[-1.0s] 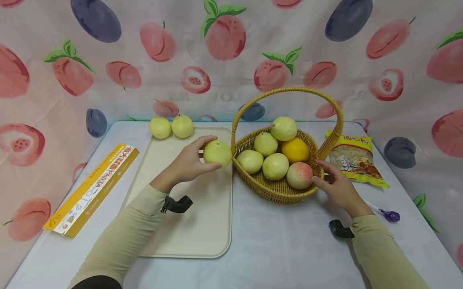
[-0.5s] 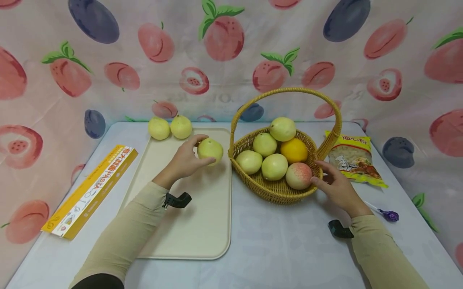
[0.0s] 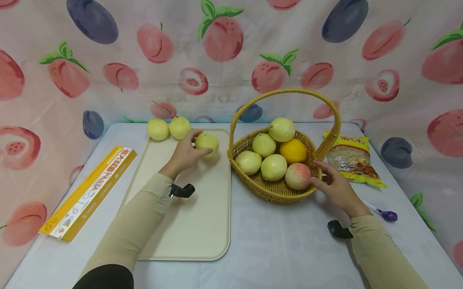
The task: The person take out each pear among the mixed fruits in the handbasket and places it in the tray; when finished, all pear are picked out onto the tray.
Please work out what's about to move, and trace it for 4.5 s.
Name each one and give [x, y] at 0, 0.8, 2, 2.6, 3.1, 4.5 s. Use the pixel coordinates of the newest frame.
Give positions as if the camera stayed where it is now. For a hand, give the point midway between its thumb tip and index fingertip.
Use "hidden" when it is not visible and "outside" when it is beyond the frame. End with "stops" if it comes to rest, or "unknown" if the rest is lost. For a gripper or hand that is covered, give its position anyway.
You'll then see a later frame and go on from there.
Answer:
yellow-green pear: [207, 144] [205, 138] [205, 132] [204, 130] stops
left hand: [209, 140] [207, 132] [206, 127] [205, 125] [205, 124] [209, 130]

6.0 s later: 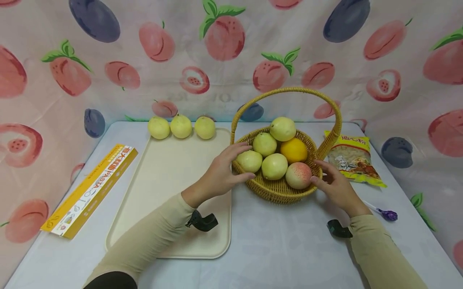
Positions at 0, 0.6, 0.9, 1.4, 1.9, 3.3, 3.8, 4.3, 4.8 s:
left hand: [254, 161] [274, 161] [278, 161] [283, 160] [285, 164] [281, 169] [282, 169] [286, 170] [285, 171]

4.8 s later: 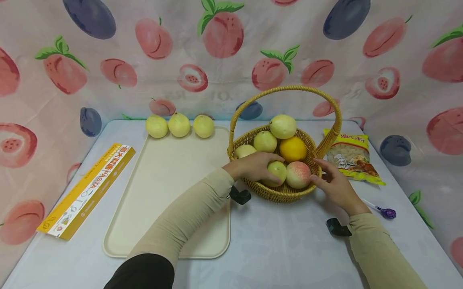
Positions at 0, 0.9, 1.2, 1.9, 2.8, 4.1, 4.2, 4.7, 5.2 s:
yellow-green pear: [274, 173] [275, 167] [269, 167] [246, 170] [191, 162] [158, 150] [157, 149] [154, 147] [150, 144]
left hand: [284, 170] [284, 163] [279, 164] [254, 166] [198, 155] [162, 141] [160, 140] [155, 137] [151, 134]

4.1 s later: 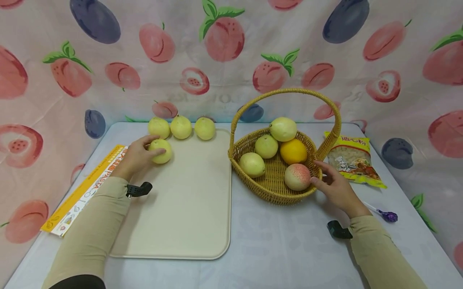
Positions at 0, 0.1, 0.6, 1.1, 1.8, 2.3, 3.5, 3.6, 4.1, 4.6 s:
yellow-green pear: [160, 151] [159, 151] [156, 148] [152, 145] stops
left hand: [164, 143] [162, 142] [158, 139] [154, 135] [152, 134] [161, 131] [245, 166] [251, 167] [268, 161] [268, 160]

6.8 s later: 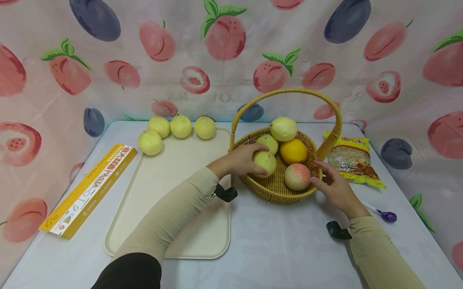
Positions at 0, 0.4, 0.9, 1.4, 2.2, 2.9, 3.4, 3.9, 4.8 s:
yellow-green pear: [263, 164] [263, 165] [252, 163] [229, 161] [191, 150] [177, 147] stops
left hand: [269, 161] [268, 161] [257, 159] [233, 157] [194, 144] [180, 140] [179, 139] [179, 139] [175, 139]

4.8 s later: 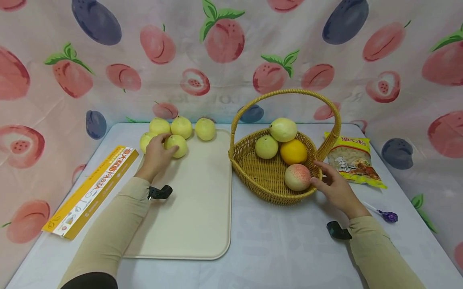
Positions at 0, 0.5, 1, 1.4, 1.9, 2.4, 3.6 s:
left hand: [176, 140] [175, 138] [175, 137] [182, 134] [194, 136] [213, 142] [269, 144]

